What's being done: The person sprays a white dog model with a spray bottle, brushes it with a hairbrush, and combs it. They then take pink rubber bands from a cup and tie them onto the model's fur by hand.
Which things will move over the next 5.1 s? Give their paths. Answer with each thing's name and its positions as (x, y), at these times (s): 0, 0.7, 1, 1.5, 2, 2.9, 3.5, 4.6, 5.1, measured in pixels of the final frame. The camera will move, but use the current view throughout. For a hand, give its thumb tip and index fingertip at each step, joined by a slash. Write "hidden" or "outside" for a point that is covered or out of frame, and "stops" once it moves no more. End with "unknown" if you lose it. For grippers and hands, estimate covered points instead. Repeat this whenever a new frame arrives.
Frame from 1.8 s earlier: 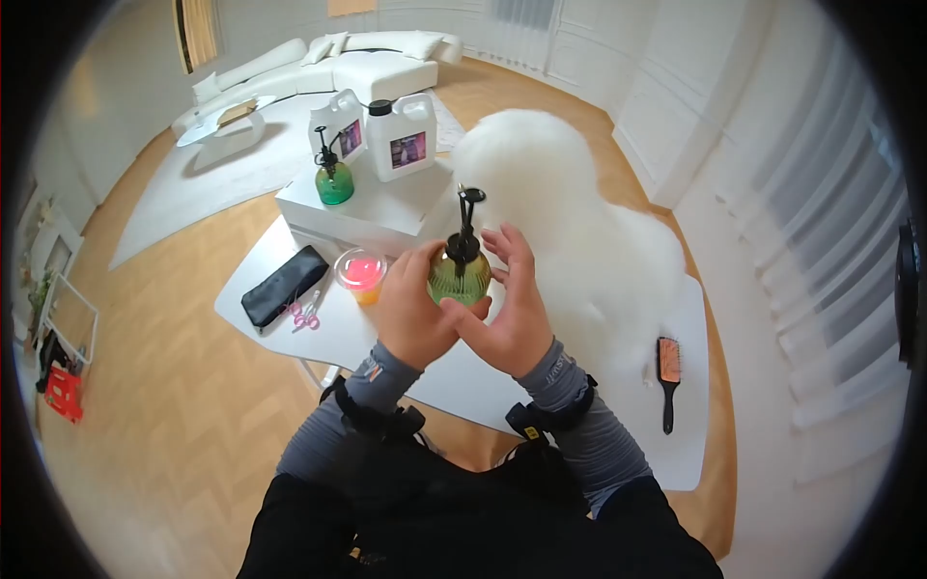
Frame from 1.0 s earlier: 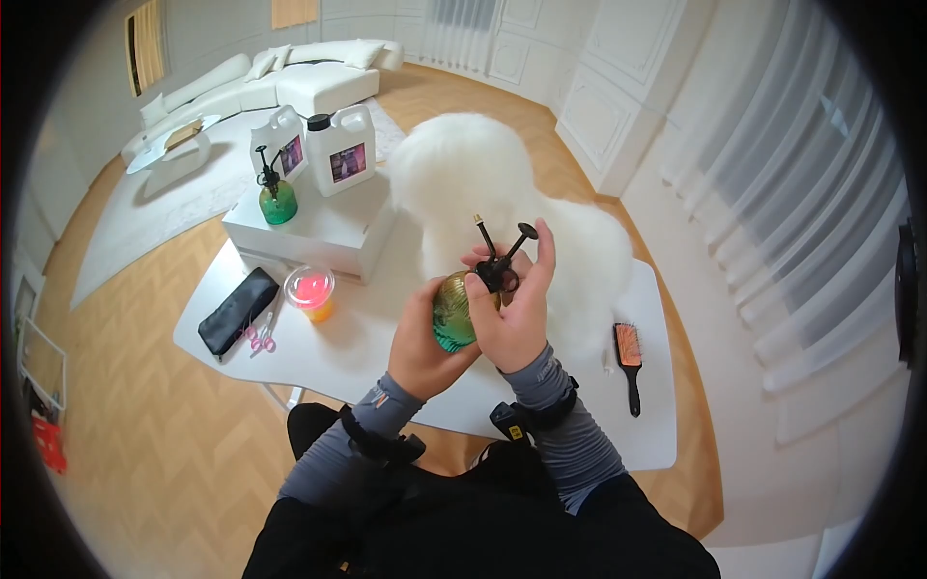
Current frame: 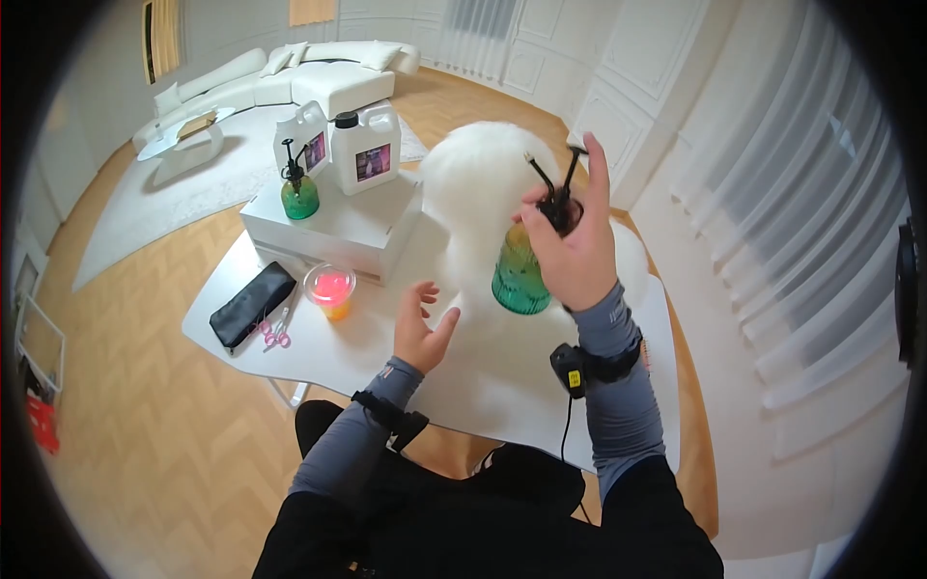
yellow-green glass spray bottle: (530, 258) (494, 241) (486, 280) (512, 353) (523, 376) (585, 326) (576, 370) (587, 267) (613, 294)
fluffy white dog model: (492, 217) (464, 220) (530, 215) (524, 244) (526, 243) (518, 243) (519, 245) (499, 234) (510, 241)
left hand: (455, 312)/(432, 284) (464, 328)/(452, 310) (464, 330)/(451, 309) (459, 327)/(454, 308) (456, 326)/(452, 306) (456, 327)/(451, 309) (454, 326)/(450, 307) (481, 328)/(472, 308) (479, 327)/(469, 303)
right hand: (534, 220)/(583, 154) (475, 185)/(488, 117) (461, 233)/(455, 166) (490, 326)/(482, 272) (499, 349)/(478, 307) (575, 289)/(581, 228) (555, 331)/(544, 285) (589, 209)/(603, 157) (607, 249)/(612, 200)

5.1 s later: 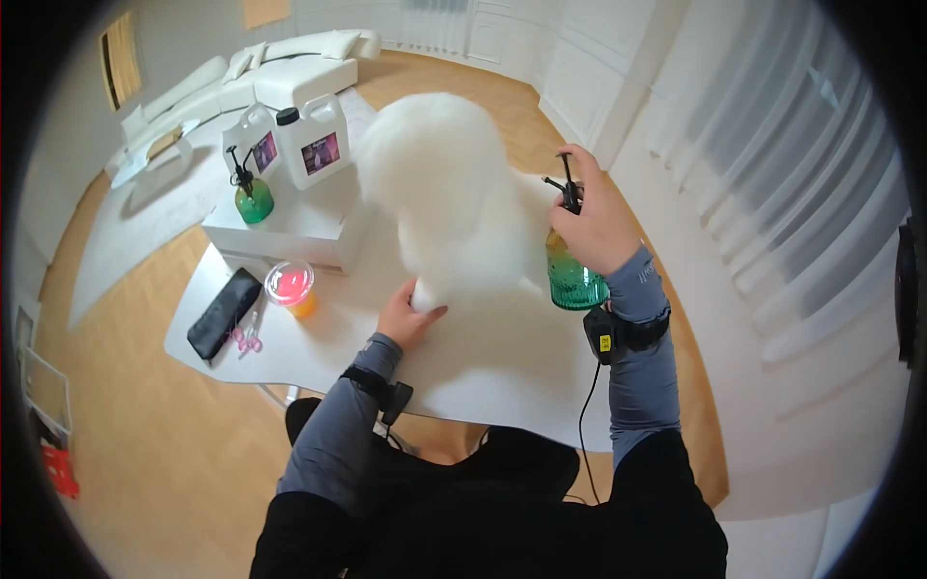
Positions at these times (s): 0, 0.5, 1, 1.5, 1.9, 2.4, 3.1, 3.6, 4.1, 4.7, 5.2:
yellow-green glass spray bottle: (574, 261) (601, 261) (563, 299) (565, 343) (631, 319) (604, 343) (601, 307) (617, 361) (610, 365) (619, 378) (617, 386)
fluffy white dog model: (466, 214) (481, 213) (470, 214) (484, 217) (484, 217) (484, 217) (459, 207) (462, 220) (478, 226) (491, 224) (484, 234)
left hand: (444, 308)/(432, 284) (442, 308)/(426, 281) (433, 301)/(425, 278) (431, 269)/(421, 246) (475, 270)/(478, 251) (454, 258)/(446, 234) (447, 287)/(434, 252) (409, 272)/(402, 241) (519, 302)/(504, 269) (566, 279)/(533, 244) (513, 310)/(510, 293)
right hand: (561, 211)/(562, 157) (601, 208)/(611, 161) (548, 254)/(550, 194) (553, 303)/(549, 246) (635, 275)/(656, 228) (599, 294)/(607, 238) (601, 247)/(608, 196) (617, 318)/(629, 269) (608, 320)/(615, 271) (620, 334)/(638, 289) (612, 349)/(620, 298)

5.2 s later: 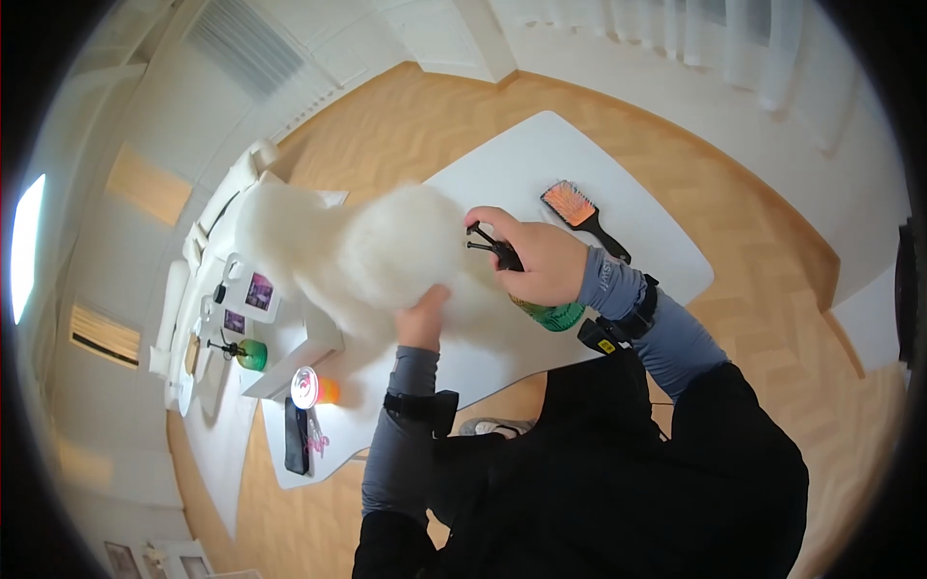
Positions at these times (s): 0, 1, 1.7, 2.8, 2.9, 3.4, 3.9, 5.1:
yellow-green glass spray bottle: (542, 300) (493, 348) (464, 352) (443, 319) (446, 320) (446, 318) (439, 321) (427, 327)
fluffy white dog model: (369, 258) (353, 258) (345, 267) (338, 260) (339, 260) (367, 239) (375, 231) (385, 228)
left hand: (440, 289)/(434, 276) (376, 333)/(370, 307) (347, 344)/(337, 322) (413, 308)/(384, 303) (409, 311)/(392, 305) (397, 331)/(387, 313) (392, 328)/(379, 306) (380, 338)/(374, 323)
right hand: (506, 272)/(471, 223) (452, 334)/(414, 309) (424, 347)/(387, 323) (407, 302)/(367, 262) (411, 306)/(369, 263) (415, 298)/(366, 250) (417, 308)/(365, 265) (401, 312)/(351, 270)

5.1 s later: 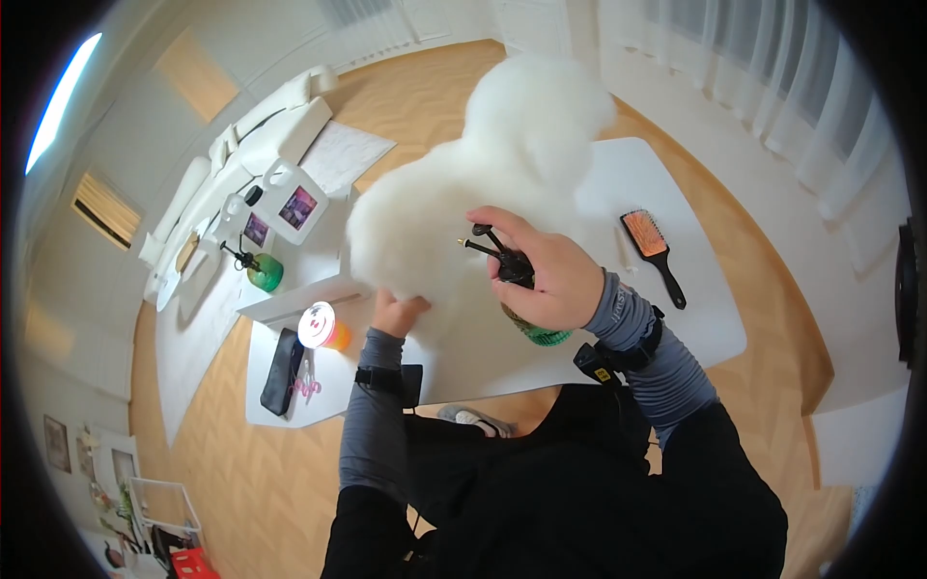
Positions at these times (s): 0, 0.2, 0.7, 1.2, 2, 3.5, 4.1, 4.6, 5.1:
yellow-green glass spray bottle: (533, 307) (519, 310) (511, 314) (511, 333) (525, 283) (580, 304) (610, 228) (610, 220) (637, 221)
fluffy white dog model: (471, 188) (473, 189) (477, 184) (478, 193) (483, 188) (492, 193) (489, 195) (485, 192) (478, 191)
left hand: (425, 299)/(423, 280) (415, 303)/(413, 283) (412, 257)/(401, 242) (392, 290)/(403, 279) (392, 293)/(402, 287) (393, 294)/(403, 287) (392, 297)/(400, 291) (390, 297)/(398, 291) (398, 305)/(382, 289)
right hand: (505, 281)/(471, 218) (492, 284)/(458, 221) (479, 287)/(442, 226) (472, 309)/(433, 278) (502, 259)/(487, 206) (557, 281)/(534, 240) (600, 183)/(614, 108) (594, 171)/(593, 106) (627, 178)/(632, 120)

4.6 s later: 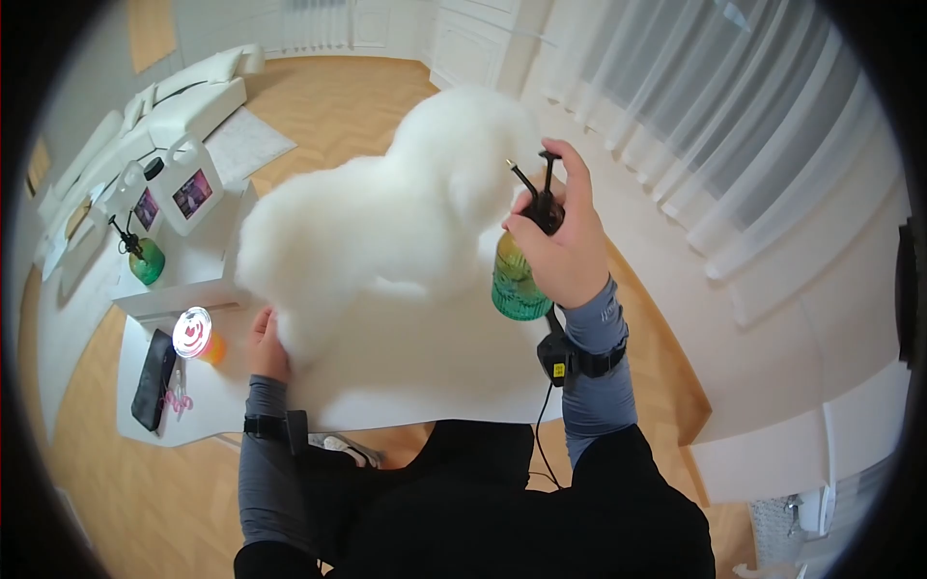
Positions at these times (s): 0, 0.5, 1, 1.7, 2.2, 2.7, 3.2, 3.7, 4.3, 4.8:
yellow-green glass spray bottle: (524, 266) (546, 268) (545, 285) (502, 346) (368, 318) (245, 276) (183, 232) stops
fluffy white dog model: (384, 214) (376, 212) (373, 212) (413, 217) (398, 218) (398, 218) (398, 218) (398, 218) (408, 219) (405, 227)
black and orange hairbrush: (552, 318) (552, 318) (552, 318) (552, 318) (552, 318) (552, 318) (552, 318) (552, 318) (552, 318) (537, 290)
left hand: (271, 311)/(280, 306) (278, 322)/(263, 301) (311, 308)/(301, 282) (334, 309)/(310, 263) (368, 350)/(329, 280) (279, 294)/(231, 254) (198, 236)/(180, 216) (186, 238)/(161, 227) (310, 302)/(299, 290) (325, 322)/(313, 308)
right hand: (521, 218)/(538, 155) (544, 227)/(562, 173) (540, 248)/(553, 191) (485, 325)/(476, 274) (363, 278)/(399, 190) (324, 336)/(341, 253) (399, 358)/(398, 336) (402, 366)/(402, 346) (498, 317)/(499, 308) (540, 311)/(557, 300)

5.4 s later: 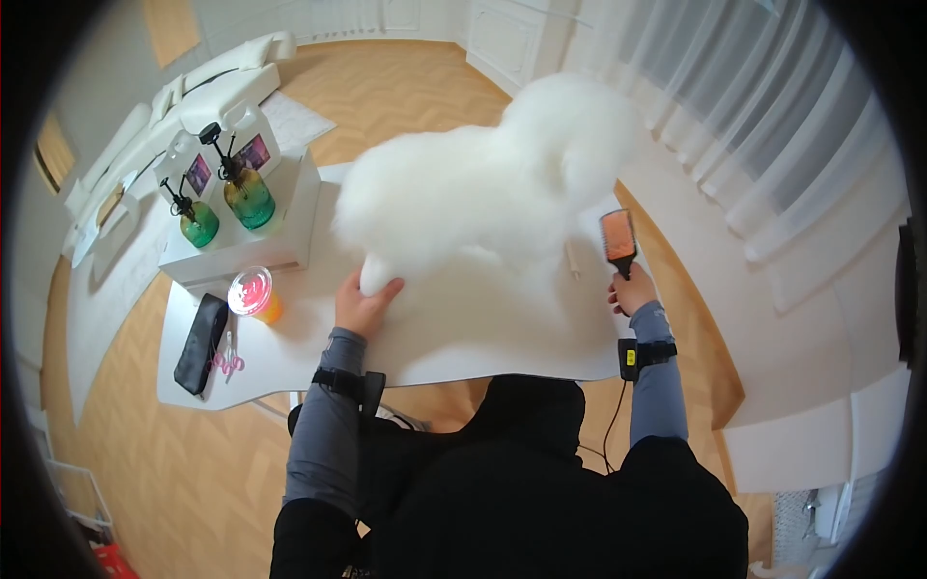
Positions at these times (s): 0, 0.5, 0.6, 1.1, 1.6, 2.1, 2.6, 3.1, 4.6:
fluffy white dog model: (478, 188) (480, 188) (477, 189) (474, 191) (474, 191) (464, 192) (472, 194) (462, 197) (497, 155)
black and orange hairbrush: (620, 245) (632, 88) (608, 66) (490, 135) (578, 64) (510, 67) (480, 78) (454, 82) (348, 174)
right hand: (614, 276)/(615, 279) (654, 154)/(656, 109) (629, 122)/(628, 73) (522, 191)/(520, 140) (594, 109)/(599, 60) (531, 118)/(529, 61) (511, 120)/(504, 73) (486, 116)/(484, 85) (383, 208)/(400, 205)

